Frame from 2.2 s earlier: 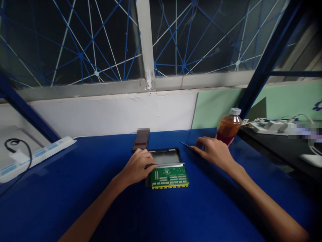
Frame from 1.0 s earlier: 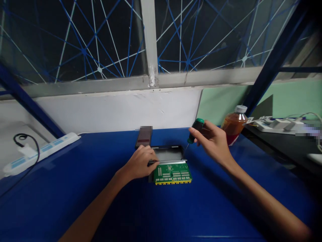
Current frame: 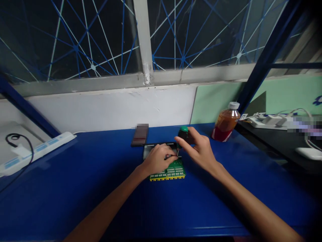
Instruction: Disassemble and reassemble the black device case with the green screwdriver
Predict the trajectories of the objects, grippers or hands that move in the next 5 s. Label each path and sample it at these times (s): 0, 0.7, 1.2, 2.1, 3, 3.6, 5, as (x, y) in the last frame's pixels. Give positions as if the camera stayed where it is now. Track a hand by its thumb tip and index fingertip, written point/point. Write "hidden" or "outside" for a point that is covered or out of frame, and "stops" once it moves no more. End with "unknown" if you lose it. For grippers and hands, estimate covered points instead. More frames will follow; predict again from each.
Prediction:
right hand: (178, 139)/(183, 141) (178, 140)/(182, 140) (178, 141)/(179, 139) (177, 143)/(178, 136) (174, 145)/(175, 134) (175, 145)/(175, 138) (173, 145)/(175, 142)

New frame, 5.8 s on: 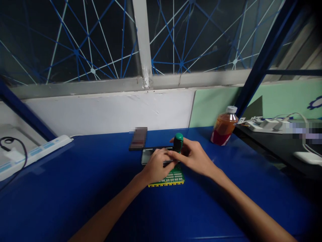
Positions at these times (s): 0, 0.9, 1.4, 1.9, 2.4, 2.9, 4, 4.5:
green and black screwdriver: (177, 145) (180, 145) (179, 145) (180, 145) (179, 144) (178, 144) (181, 141) (195, 132)
left hand: (176, 161)/(178, 164) (176, 161)/(178, 162) (177, 160)/(176, 163) (177, 162)/(181, 163) (177, 161)/(180, 161) (177, 161)/(182, 160) (173, 164)/(180, 162) (174, 155)/(179, 154)
right hand: (171, 152)/(172, 146) (171, 151)/(172, 143) (171, 151)/(173, 147) (172, 150)/(174, 150) (172, 149)/(176, 153) (173, 148)/(181, 154) (174, 145)/(181, 151) (186, 135)/(190, 140)

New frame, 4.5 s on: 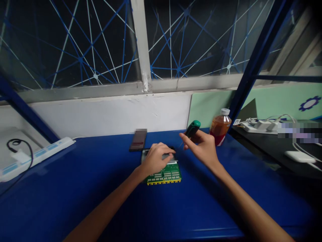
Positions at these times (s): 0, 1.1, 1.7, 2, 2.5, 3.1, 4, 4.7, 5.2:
green and black screwdriver: (190, 133) (164, 150) (165, 153) stops
left hand: (171, 155)/(176, 154) (161, 170)/(164, 167) (164, 172)/(166, 173) (163, 172)/(166, 172) (165, 173)/(165, 173) (166, 173)/(160, 178) (166, 173)/(163, 175) stops
right hand: (182, 136)/(185, 141) (157, 157)/(165, 162) (159, 159)/(167, 164) (158, 160)/(166, 164) (158, 165)/(165, 165) (158, 167)/(163, 166) (159, 167)/(167, 169) (159, 167)/(165, 167) (160, 167)/(165, 166)

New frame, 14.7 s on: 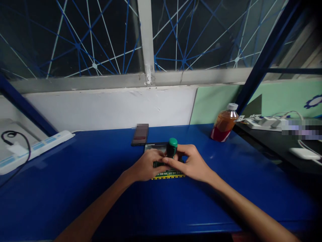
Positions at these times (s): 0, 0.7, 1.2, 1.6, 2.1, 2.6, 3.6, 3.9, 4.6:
green and black screwdriver: (171, 151) (170, 150) (171, 149) (171, 150) (173, 149) (178, 144) (211, 120) (210, 121) (158, 137)
left hand: (172, 167)/(174, 167) (173, 167)/(173, 167) (171, 166)/(172, 167) (171, 166)/(172, 166) (170, 166)/(172, 168) (170, 169)/(172, 166) (189, 151)/(193, 150) (178, 146)/(182, 144) (152, 158)/(156, 157)
right hand: (165, 160)/(174, 163) (165, 161)/(170, 162) (165, 161)/(171, 162) (164, 160)/(168, 160) (165, 159)/(168, 159) (171, 152)/(173, 156) (202, 124)/(206, 131) (200, 124)/(204, 132) (151, 143)/(157, 148)

